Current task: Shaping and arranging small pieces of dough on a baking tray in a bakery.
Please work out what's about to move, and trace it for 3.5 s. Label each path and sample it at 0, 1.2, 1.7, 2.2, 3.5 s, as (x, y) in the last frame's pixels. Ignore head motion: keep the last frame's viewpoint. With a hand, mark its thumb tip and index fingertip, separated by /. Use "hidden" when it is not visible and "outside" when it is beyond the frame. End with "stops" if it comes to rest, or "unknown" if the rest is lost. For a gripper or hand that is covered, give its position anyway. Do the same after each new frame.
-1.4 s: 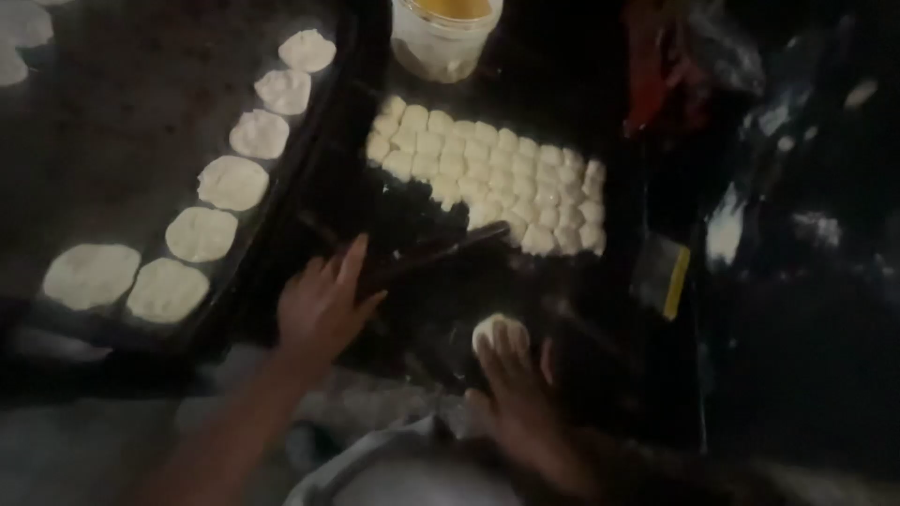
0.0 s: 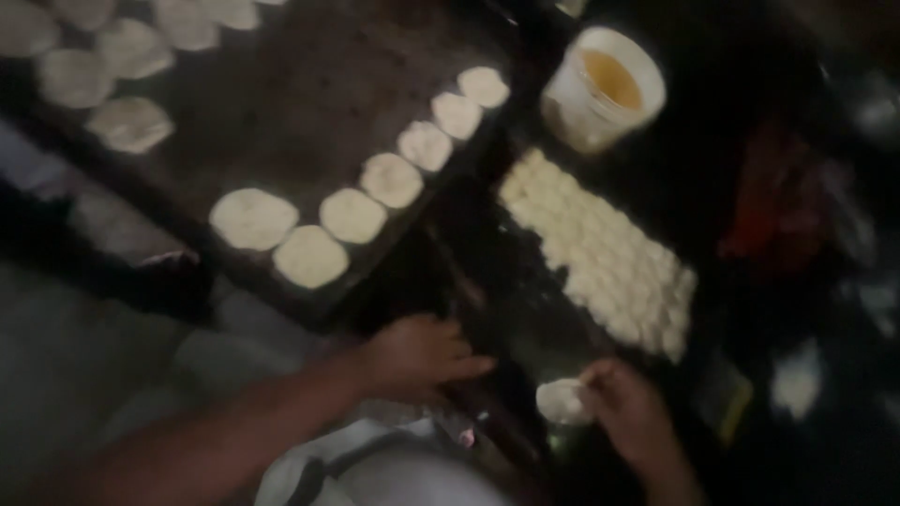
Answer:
wooden rolling pin: (471, 408) (513, 371) (508, 351) (504, 331) (517, 420)
piece of dough: (562, 401) (340, 196) stops
piece of dough: hidden hidden (607, 294) (566, 416) (578, 390)
left hand: (437, 403)/(488, 363) (484, 366)/(518, 338) (480, 383)/(497, 327) (475, 349)/(477, 292) (478, 411)/(525, 382)
right hand: (586, 394)/(586, 384) (524, 173)/(521, 163) (607, 304)/(611, 281) (568, 463)/(577, 413) (584, 409)/(593, 391)

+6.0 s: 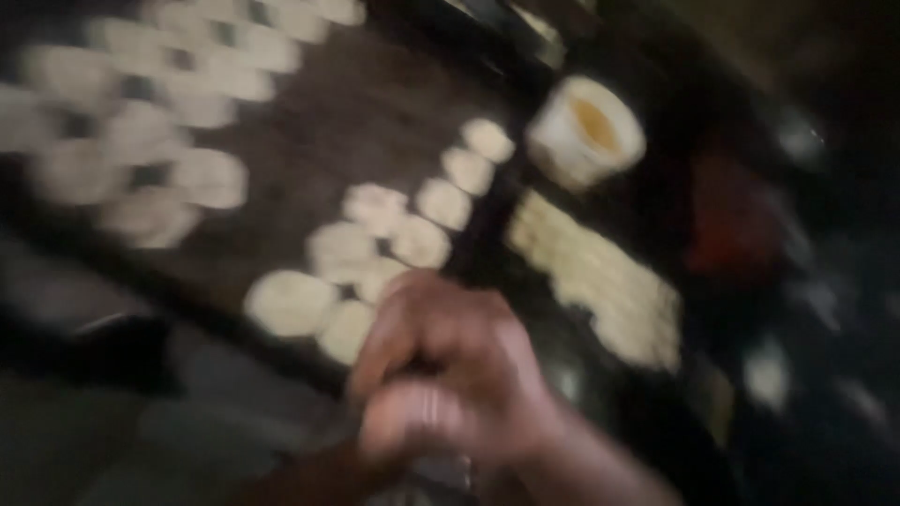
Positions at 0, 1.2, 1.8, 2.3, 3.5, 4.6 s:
wooden rolling pin: hidden hidden (509, 407) (508, 353) (499, 349) (546, 481)
piece of dough: hidden hidden hidden (620, 330) (574, 450) (566, 426)
left hand: (501, 358)/(530, 383) (455, 436)/(479, 366) (459, 421)/(475, 350) (481, 383)/(471, 324) (480, 376)/(476, 320) (496, 483)/(542, 430)
right hand: (384, 332)/(394, 314) (578, 383)/(582, 363) (642, 494)/(640, 458) (607, 344)/(608, 325) outside/(554, 443) (578, 428)/(582, 412)

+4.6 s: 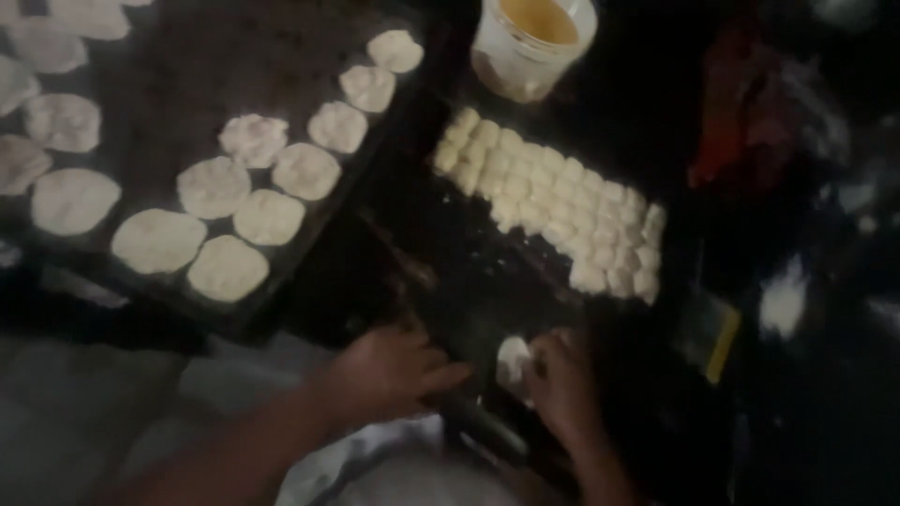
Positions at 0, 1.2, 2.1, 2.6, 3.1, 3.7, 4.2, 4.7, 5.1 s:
wooden rolling pin: (471, 415) hidden hidden (440, 288) (443, 298) (487, 374) (460, 399) hidden hidden
piece of dough: (515, 363) (266, 90) (285, 101) stops
piece of dough: hidden hidden (558, 360) (541, 380) (524, 376) (527, 354) (532, 381) outside (307, 62)
left hand: (421, 417)/(468, 365) (443, 347)/(455, 319) (417, 336)/(415, 268) (413, 320)/(399, 257) (415, 325)/(409, 262) (462, 376)/(485, 313) (407, 409)/(452, 361) (436, 358)/(452, 324) (441, 351)/(456, 331)
right hand: (530, 364)/(536, 349) (328, 122)/(310, 106) (569, 360)/(577, 327) (529, 387)/(539, 361) (503, 419)/(507, 388) (584, 384)/(581, 373) (546, 375)/(547, 363) (362, 68)/(351, 45) (450, 190)/(443, 185)

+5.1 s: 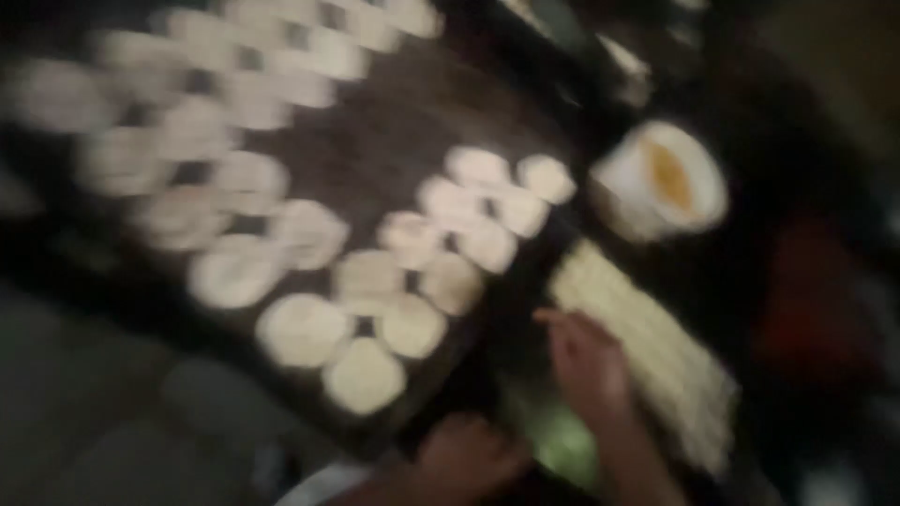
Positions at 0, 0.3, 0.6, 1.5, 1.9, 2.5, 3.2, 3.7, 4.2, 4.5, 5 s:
wooden rolling pin: hidden hidden hidden (526, 406) (543, 489) outside hidden hidden (506, 455) (521, 423) (519, 418)
piece of dough: hidden (674, 452) (634, 496) (604, 503) outside (570, 498) (520, 165) (507, 144) stops
piece of dough: hidden hidden hidden hidden hidden (671, 462) hidden hidden (667, 446) (580, 469) (575, 505)
left hand: (495, 469)/(512, 451) (469, 498)/(514, 444) (487, 453)/(503, 389) (495, 426)/(501, 370) (538, 497)/(559, 437) outside/(545, 483) (464, 475)/(495, 442) unknown
right hand: (555, 319)/(547, 310) (663, 458)/(674, 437) (644, 500)/(645, 472) outside/(604, 491) outside (578, 501)/(594, 481) (541, 176)/(544, 167) (515, 305)/(504, 290) (666, 455)/(677, 446) (570, 476)/(584, 451) outside/(601, 481)

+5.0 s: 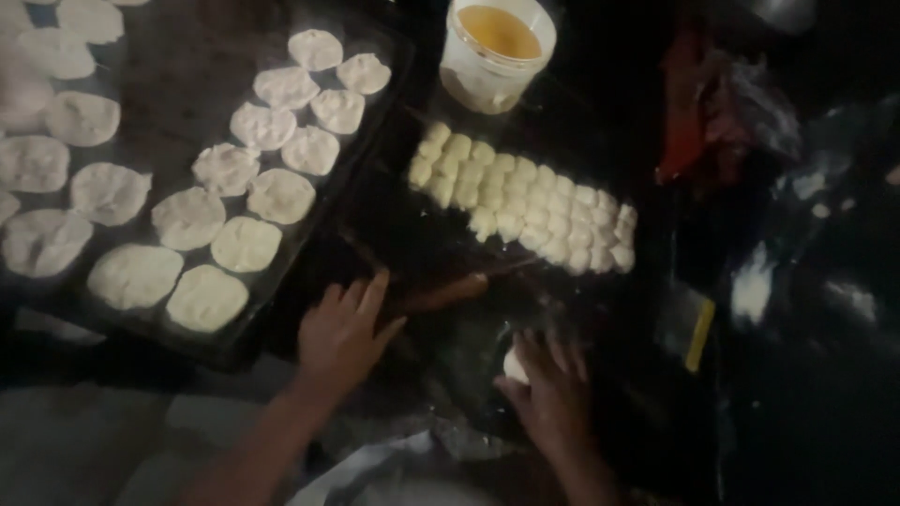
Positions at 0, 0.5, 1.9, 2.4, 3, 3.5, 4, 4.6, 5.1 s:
wooden rolling pin: (422, 301) (462, 348) hidden hidden hidden (437, 314) (434, 306) (509, 335) (458, 385)
piece of dough: (517, 364) (512, 368) (358, 232) (190, 100) stops
piece of dough: hidden hidden hidden hidden (433, 165) (560, 300) (506, 375) (497, 398) (515, 356)
left hand: (402, 323)/(384, 271) (422, 353)/(428, 292) (415, 349)/(440, 317) unknown
right hand: (511, 374)/(534, 334) (553, 394)/(555, 379) (383, 197)/(377, 187) (194, 8)/outside (434, 172)/(436, 141) (559, 308)/(575, 272) (474, 429)/(493, 363) (598, 354)/(593, 347) (534, 364)/(537, 347)

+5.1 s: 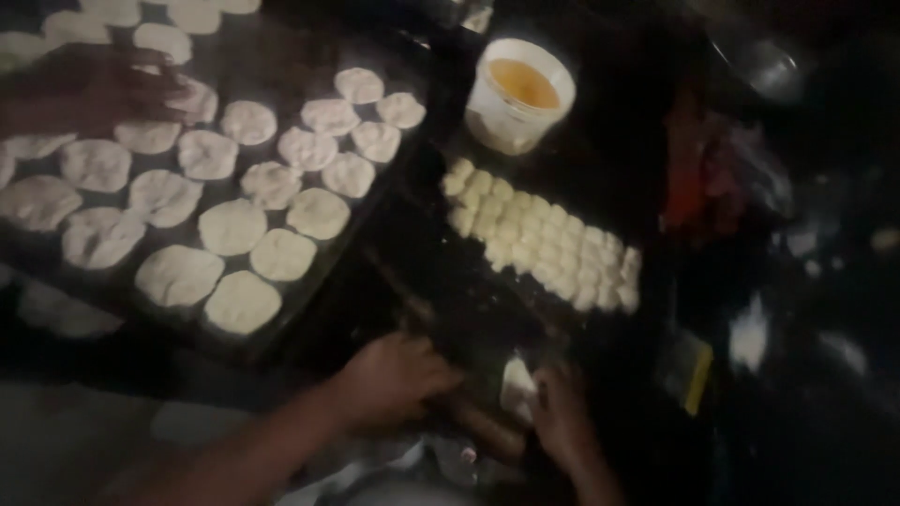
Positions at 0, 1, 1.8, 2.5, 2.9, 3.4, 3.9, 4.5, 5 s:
wooden rolling pin: (464, 410) hidden (446, 348) (442, 326) (441, 325) (438, 322) (440, 319) (435, 314) (489, 384)
piece of dough: (519, 387) (283, 102) stops
piece of dough: hidden hidden (544, 265) (542, 383) (539, 387) (533, 383) (500, 397) (519, 395) (515, 414)
left hand: (423, 410)/(462, 371) (418, 364)/(431, 333) (408, 379)/(422, 318) (419, 352)/(410, 299) (421, 353)/(411, 300) (417, 351)/(408, 299) (415, 346)/(403, 297) (413, 343)/(402, 290) (471, 402)/(486, 335)
right hand: (534, 396)/(538, 379) (349, 94)/(339, 85) (550, 279)/(558, 251) (554, 393)/(551, 371) (561, 381)/(561, 365) (540, 393)/(552, 365) (484, 412)/(495, 378) (493, 443)/(516, 385) (583, 393)/(581, 379)

